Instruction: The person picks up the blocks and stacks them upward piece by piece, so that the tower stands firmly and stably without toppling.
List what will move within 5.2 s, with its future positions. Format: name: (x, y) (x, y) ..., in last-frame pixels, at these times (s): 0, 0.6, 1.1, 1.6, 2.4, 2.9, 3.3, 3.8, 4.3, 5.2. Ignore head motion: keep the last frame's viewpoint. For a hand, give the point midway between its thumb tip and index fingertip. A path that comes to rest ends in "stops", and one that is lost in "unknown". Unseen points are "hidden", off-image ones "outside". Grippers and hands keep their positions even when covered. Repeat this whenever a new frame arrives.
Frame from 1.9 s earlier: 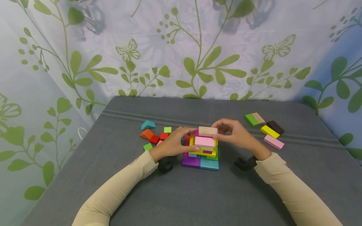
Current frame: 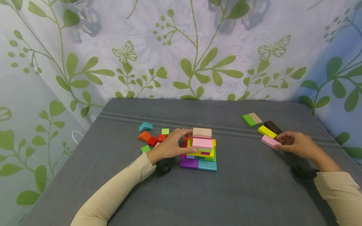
pink rectangular block: (271, 143) (259, 140) (237, 139) (212, 143) (202, 143) stops
yellow rectangular block: (267, 132) (267, 132) (267, 132) (267, 132) (267, 132) (267, 132) (267, 132) hidden hidden (211, 132)
right hand: (280, 144) (267, 143) (247, 142) (222, 146) (212, 143) (213, 141) (228, 132) unknown

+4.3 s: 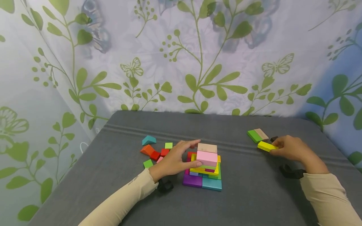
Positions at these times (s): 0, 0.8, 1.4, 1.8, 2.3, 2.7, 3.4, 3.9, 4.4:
yellow rectangular block: hidden (215, 146) (205, 146) (203, 145) (207, 145) stops
green rectangular block: (255, 136) (255, 136) (255, 136) (255, 136) (255, 136) (253, 136) (230, 127) (214, 143) (208, 156)

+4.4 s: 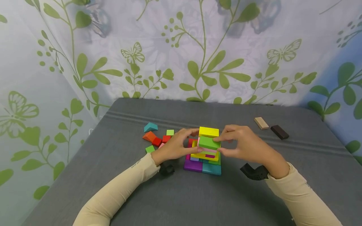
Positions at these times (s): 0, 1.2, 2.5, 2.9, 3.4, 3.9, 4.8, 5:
small green square block: (150, 149) (150, 149) (151, 143) (181, 128) (205, 127) stops
left hand: (203, 140) (203, 134) (154, 147) (184, 131) (208, 129) (209, 130) (207, 130) (205, 126)
right hand: (220, 147) (215, 138) stops

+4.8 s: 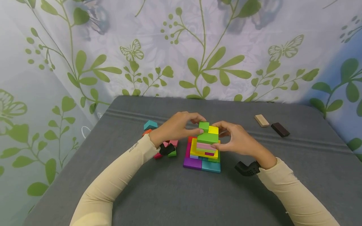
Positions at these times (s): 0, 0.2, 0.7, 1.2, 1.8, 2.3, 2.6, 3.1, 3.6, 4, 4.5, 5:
small green square block: (172, 154) (172, 154) (172, 154) (173, 151) (195, 117) (215, 126) stops
small pale lime square block: (170, 130) (170, 130) (170, 130) (170, 130) (170, 130) (170, 130) (170, 130) (170, 130) (170, 130) (170, 130) (172, 129) (189, 127)
left hand: (206, 128) (204, 124) (178, 143) (173, 152) (196, 122) (216, 128) (216, 129) (210, 124) (181, 123) (175, 130) (176, 130) (193, 129)

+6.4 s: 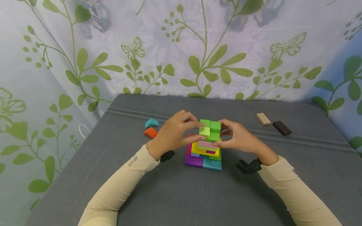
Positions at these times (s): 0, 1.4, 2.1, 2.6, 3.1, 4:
small pink square block: hidden (189, 120) (216, 131) stops
left hand: (205, 132) (192, 124) (218, 132) (217, 135) (218, 135) (173, 140)

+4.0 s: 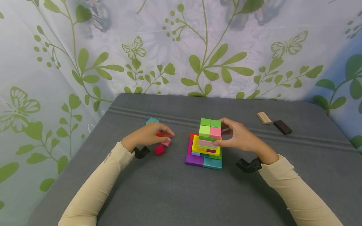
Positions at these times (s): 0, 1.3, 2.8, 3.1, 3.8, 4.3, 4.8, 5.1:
small crimson square block: (159, 150) (186, 127) (205, 119) stops
left hand: (174, 139) (188, 129) (208, 121) (209, 121) (209, 119) (183, 122) (172, 133) (177, 135)

